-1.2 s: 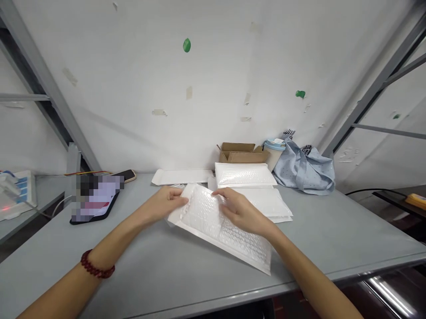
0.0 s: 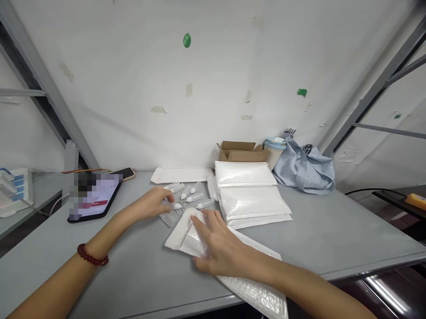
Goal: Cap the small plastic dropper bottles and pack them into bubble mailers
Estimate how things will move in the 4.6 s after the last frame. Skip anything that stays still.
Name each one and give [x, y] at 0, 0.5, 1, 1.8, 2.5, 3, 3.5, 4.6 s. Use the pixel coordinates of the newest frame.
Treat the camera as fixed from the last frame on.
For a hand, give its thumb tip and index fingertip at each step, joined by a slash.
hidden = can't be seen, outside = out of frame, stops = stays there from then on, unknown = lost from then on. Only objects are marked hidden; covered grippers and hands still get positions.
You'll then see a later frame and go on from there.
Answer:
white bubble mailer: [230, 263] [234, 255] [232, 258] [236, 260] [240, 263] [241, 263] [224, 259] [258, 244]
small plastic dropper bottle: [172, 206] [187, 204] hidden hidden hidden hidden hidden hidden
left hand: [170, 207]/[172, 204] [192, 201]/[190, 200] [183, 215]/[183, 208] unknown
right hand: [197, 265]/[191, 216] [198, 236]/[199, 201] [195, 248]/[196, 207] [199, 241]/[198, 206] [198, 241]/[201, 207] [195, 241]/[202, 203] [207, 208]/[212, 212] [213, 207]/[206, 206]

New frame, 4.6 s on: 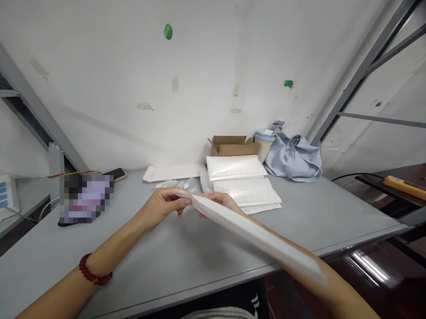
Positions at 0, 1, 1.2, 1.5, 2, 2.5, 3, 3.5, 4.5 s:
white bubble mailer: [246, 230] [243, 179] stops
white bubble mailer: [174, 172] [174, 172] [178, 170] [178, 171] [177, 171] [168, 175] [155, 159] [219, 228] [214, 245]
left hand: [192, 199]/[193, 201] [191, 169]/[189, 176] [172, 176]/[171, 173] [170, 178]/[173, 174] [167, 175]/[168, 176] [155, 179]/[159, 172] [142, 174]/[153, 162] [188, 216]/[200, 199] [183, 218]/[167, 224]
right hand: [205, 200]/[198, 200] [185, 226]/[188, 237] [185, 229]/[187, 237] [185, 231]/[188, 238] [185, 229]/[189, 236] [205, 191]/[206, 200] [216, 178]/[214, 184] [215, 208]/[204, 195] [191, 257]/[184, 214]

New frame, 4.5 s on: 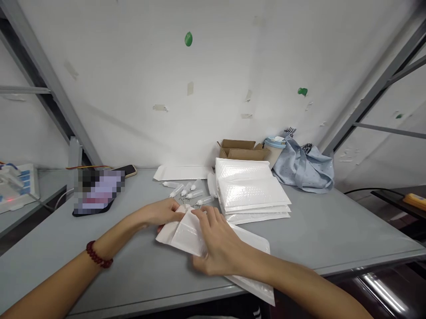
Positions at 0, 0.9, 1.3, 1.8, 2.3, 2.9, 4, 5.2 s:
white bubble mailer: [220, 250] [223, 242] [222, 246] [222, 243] [224, 243] [223, 252] [224, 246] [228, 250]
small plastic dropper bottle: [177, 191] [167, 201] hidden hidden hidden hidden hidden hidden
small plastic dropper bottle: [170, 184] [170, 184] [170, 184] [173, 186] [185, 201] hidden hidden hidden
small plastic dropper bottle: [186, 190] [186, 190] [186, 190] [186, 190] [186, 190] [186, 190] [185, 190] [189, 212]
left hand: [189, 219]/[173, 223] [156, 200]/[151, 205] [183, 210]/[187, 217] [173, 191]/[179, 181] [187, 201]/[183, 204] [188, 217]/[179, 224] [181, 197]/[178, 202] [185, 217]/[182, 224]
right hand: [196, 260]/[191, 215] [201, 234]/[199, 205] [199, 239]/[195, 210] [198, 238]/[196, 208] [200, 233]/[199, 205] [195, 266]/[191, 212] [196, 248]/[193, 210] [197, 246]/[194, 210]

